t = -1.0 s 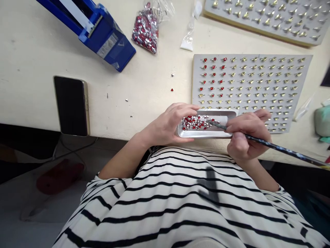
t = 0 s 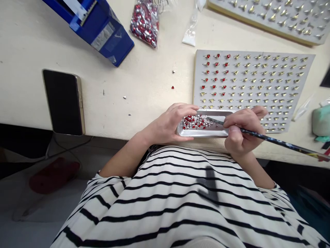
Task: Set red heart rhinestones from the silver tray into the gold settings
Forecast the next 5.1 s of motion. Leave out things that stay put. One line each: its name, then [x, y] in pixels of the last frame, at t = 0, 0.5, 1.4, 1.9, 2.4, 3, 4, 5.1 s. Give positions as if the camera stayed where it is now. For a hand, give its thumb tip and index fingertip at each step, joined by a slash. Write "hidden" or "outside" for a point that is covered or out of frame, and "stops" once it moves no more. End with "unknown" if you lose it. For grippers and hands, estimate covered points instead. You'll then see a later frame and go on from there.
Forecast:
right hand: [231, 126]/[224, 127] [235, 127]/[229, 129] [232, 114]/[224, 114] [233, 113]/[225, 113] [235, 130]/[228, 129] unknown

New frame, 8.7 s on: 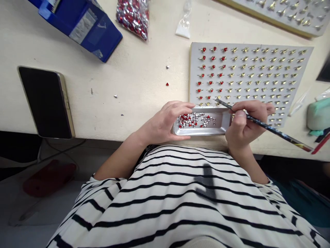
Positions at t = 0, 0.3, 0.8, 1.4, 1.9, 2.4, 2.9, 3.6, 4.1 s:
right hand: [241, 114]/[230, 114] [245, 133]/[234, 132] [246, 129]/[233, 130] [257, 114]/[242, 113] [249, 112]/[238, 110] [246, 114]/[236, 114] [253, 113]/[241, 113] [247, 113]/[237, 114] [264, 114]/[254, 108]

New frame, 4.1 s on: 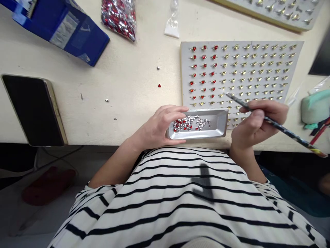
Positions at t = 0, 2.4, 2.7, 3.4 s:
red heart rhinestone: hidden hidden [199, 117] [194, 105]
left hand: [184, 141]/[188, 118] [189, 150]/[191, 128] [188, 151]/[191, 129] [187, 152]/[191, 132]

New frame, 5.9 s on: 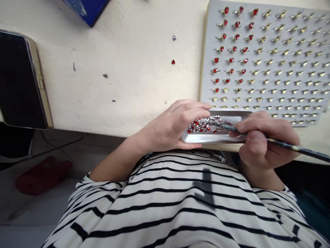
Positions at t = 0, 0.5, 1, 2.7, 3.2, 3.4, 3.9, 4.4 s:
red heart rhinestone: hidden [227, 96] [228, 89] stops

